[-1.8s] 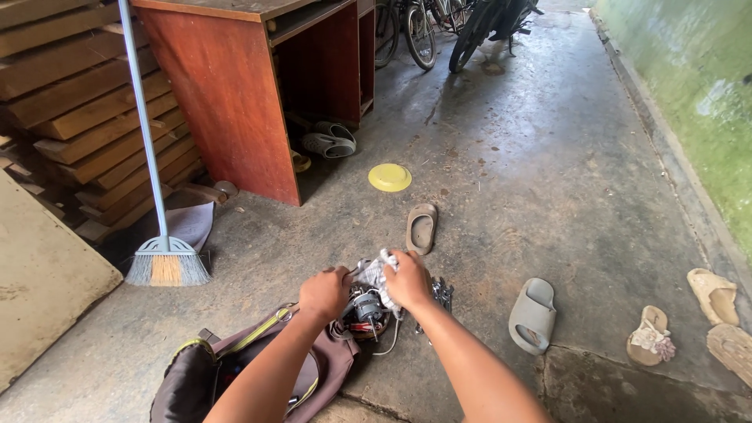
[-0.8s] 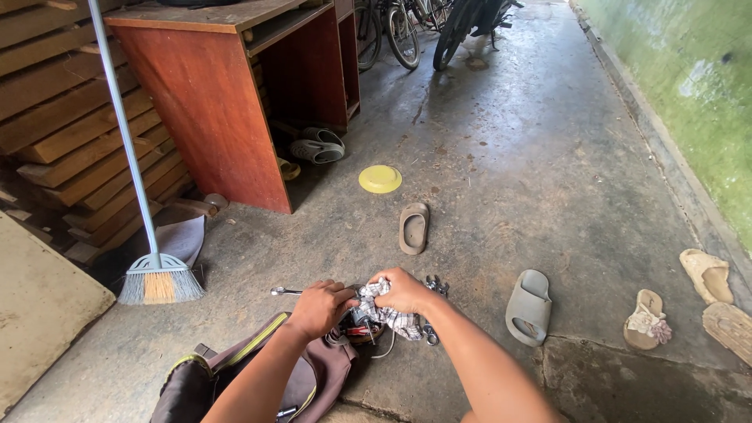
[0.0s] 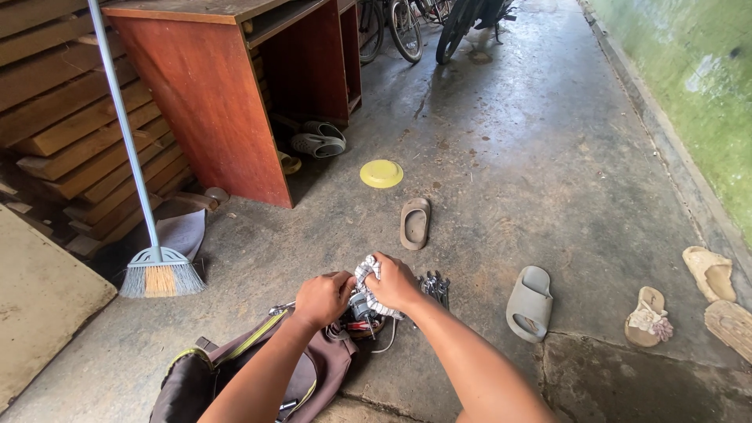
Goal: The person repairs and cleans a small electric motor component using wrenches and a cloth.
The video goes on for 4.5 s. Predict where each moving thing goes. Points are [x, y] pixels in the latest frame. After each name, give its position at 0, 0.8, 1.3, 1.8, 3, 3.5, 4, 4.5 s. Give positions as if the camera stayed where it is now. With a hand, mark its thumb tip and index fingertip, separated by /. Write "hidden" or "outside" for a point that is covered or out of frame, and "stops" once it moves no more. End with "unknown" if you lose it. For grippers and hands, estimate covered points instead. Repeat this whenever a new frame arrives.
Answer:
white checkered cloth: [370, 284] [371, 289] [386, 261] [366, 285] [351, 284] [353, 288] [352, 307] [347, 285]
large steel combination wrench: [290, 307] [289, 308] [343, 282] hidden [332, 256] [332, 255] [325, 264] [326, 260]
left hand: [355, 282]/[349, 284] [358, 287]/[349, 292] [350, 278]/[341, 289] [352, 273]/[345, 280] [333, 258]/[337, 256] [333, 259]/[335, 261] [322, 245]/[318, 234] [324, 253]/[334, 255]
right hand: [368, 274]/[372, 265] [371, 287]/[377, 273] [396, 251]/[402, 237] [363, 268]/[365, 256] [352, 289]/[352, 267] [346, 279]/[345, 257] [349, 313]/[354, 293] [341, 287]/[340, 273]

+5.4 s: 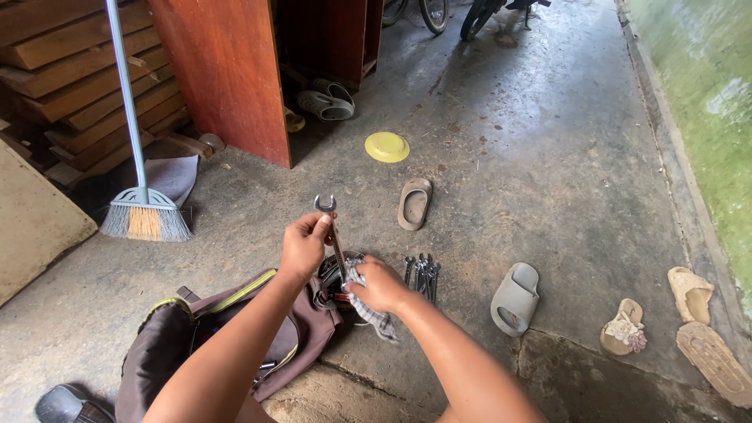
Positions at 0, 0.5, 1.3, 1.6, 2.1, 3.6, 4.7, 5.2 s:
white checkered cloth: [367, 303] [373, 294] [371, 231] [351, 234] [372, 230] [375, 229] [367, 236] [369, 248]
large steel combination wrench: [336, 244] [324, 231] [327, 199] [358, 205] [374, 219] [333, 211] [333, 220] [353, 233]
left hand: [330, 218]/[338, 220] [308, 209]/[318, 207] [342, 234]/[341, 212] [350, 243]/[357, 236] [352, 255]/[361, 242] [354, 232]/[349, 227] [334, 223]/[341, 217] [352, 251]/[353, 239]
right hand: [347, 288]/[357, 273] [356, 278]/[363, 265] [370, 239]/[378, 214] [363, 250]/[351, 232] [372, 249]/[369, 229] [373, 241]/[373, 224] [368, 252]/[365, 233] [370, 232]/[372, 219]

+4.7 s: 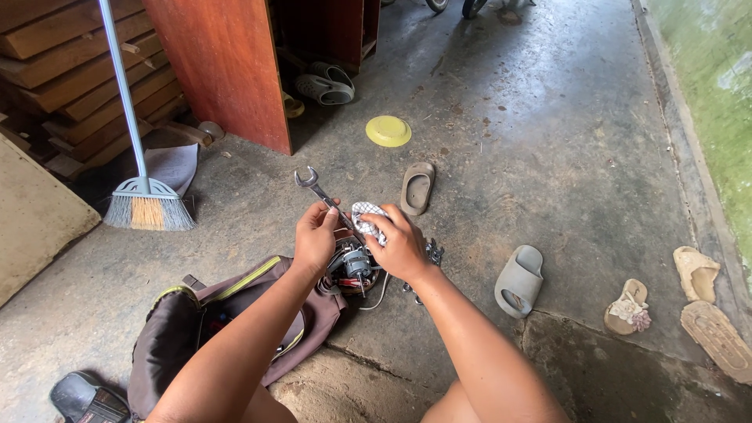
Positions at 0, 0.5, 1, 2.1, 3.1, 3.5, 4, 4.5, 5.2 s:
white checkered cloth: [367, 220] [369, 233] [371, 267] [374, 274] [365, 253] [375, 273] [346, 244] [364, 226] [373, 228]
large steel combination wrench: [331, 204] [352, 217] [339, 220] [325, 213] [306, 217] [334, 222] [299, 218] [311, 209] [356, 245]
left hand: [332, 208]/[340, 201] [352, 236]/[352, 223] [338, 221]/[338, 214] [317, 210]/[317, 207] [323, 216]/[322, 219] [356, 229]/[347, 228] [307, 213]/[316, 222] [308, 208]/[322, 201] [350, 222]/[375, 240]
right hand: [368, 236]/[364, 216] [369, 216]/[371, 203] [360, 260]/[360, 250] [362, 249]/[363, 241] [355, 258]/[359, 238] [355, 251]/[364, 241] [352, 262]/[344, 244] [359, 234]/[363, 214] [365, 233]/[368, 216]

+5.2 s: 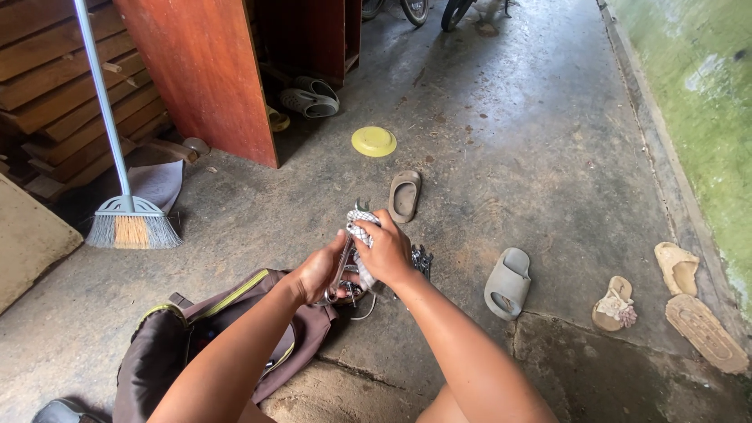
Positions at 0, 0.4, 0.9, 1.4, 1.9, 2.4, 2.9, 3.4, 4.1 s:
white checkered cloth: [362, 235] [377, 232] [356, 248] [383, 241] [385, 239] [369, 249] [375, 238] [376, 242] [360, 266]
large steel combination wrench: [345, 253] [348, 252] [340, 256] [356, 250] [358, 248] [351, 252] [355, 249] [358, 245] [352, 238]
left hand: [339, 229]/[364, 247] [342, 231]/[366, 247] [340, 249]/[346, 261] [356, 265]/[365, 256] [354, 264]/[364, 254] [355, 261]/[360, 263] [357, 261]/[364, 259] [356, 253]/[363, 263] [352, 253]/[345, 237]
right hand: [354, 239]/[357, 223] [370, 227]/[375, 212] [352, 252]/[349, 238] [384, 220]/[392, 215] [390, 217]/[396, 213] [362, 237]/[368, 228] [372, 230]/[377, 212] [374, 230]/[380, 216] [360, 235]/[357, 239]

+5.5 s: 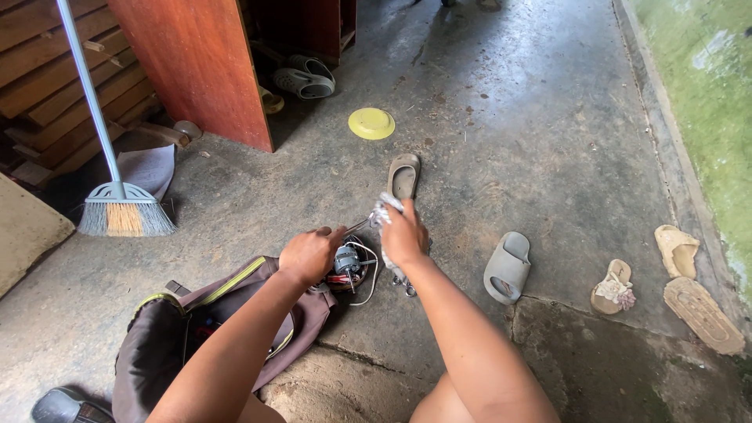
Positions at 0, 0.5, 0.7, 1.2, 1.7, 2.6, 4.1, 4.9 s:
white checkered cloth: [385, 223] [385, 260] [365, 286] [358, 294] [394, 288] [422, 302] [313, 294] [346, 244]
large steel combination wrench: [355, 227] [354, 236] [342, 223] [340, 231] [395, 228] hidden hidden hidden
small steel wrench: hidden hidden hidden hidden [224, 329] hidden hidden [295, 247]
left hand: [335, 245]/[344, 228] [340, 247]/[345, 234] [339, 239]/[333, 234] [345, 231]/[343, 231] [390, 242]/[384, 228] [288, 267]/[281, 265] [222, 380]/[216, 379] [295, 264]/[293, 272]
right hand: [386, 225]/[385, 208] [365, 244]/[383, 222] [342, 267]/[349, 256] [340, 270]/[341, 267] [388, 257]/[384, 257] [415, 273]/[422, 273] [299, 292]/[300, 279] [348, 248]/[348, 226]

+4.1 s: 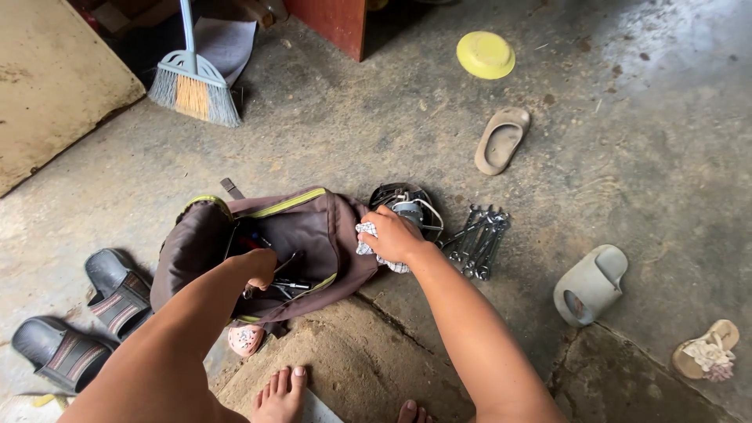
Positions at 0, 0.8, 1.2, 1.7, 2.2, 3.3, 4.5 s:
white checkered cloth: [374, 243] [429, 205] [415, 206] [450, 228] [435, 237] [422, 236] [437, 242]
small steel wrench: hidden [368, 187] [391, 207] [425, 236] [420, 239] [416, 246] [418, 237]
left hand: [265, 287]/[259, 284] [360, 202]/[356, 211] [417, 225]/[417, 235] [421, 233]/[404, 240] [417, 239]/[398, 239] [413, 243]/[399, 239] [408, 232]/[397, 228]
right hand: [360, 237]/[363, 223] [431, 212]/[438, 186] [424, 219]/[415, 193] [453, 215]/[452, 196] [435, 245]/[427, 220] [424, 247]/[425, 235] [434, 237]/[445, 222]

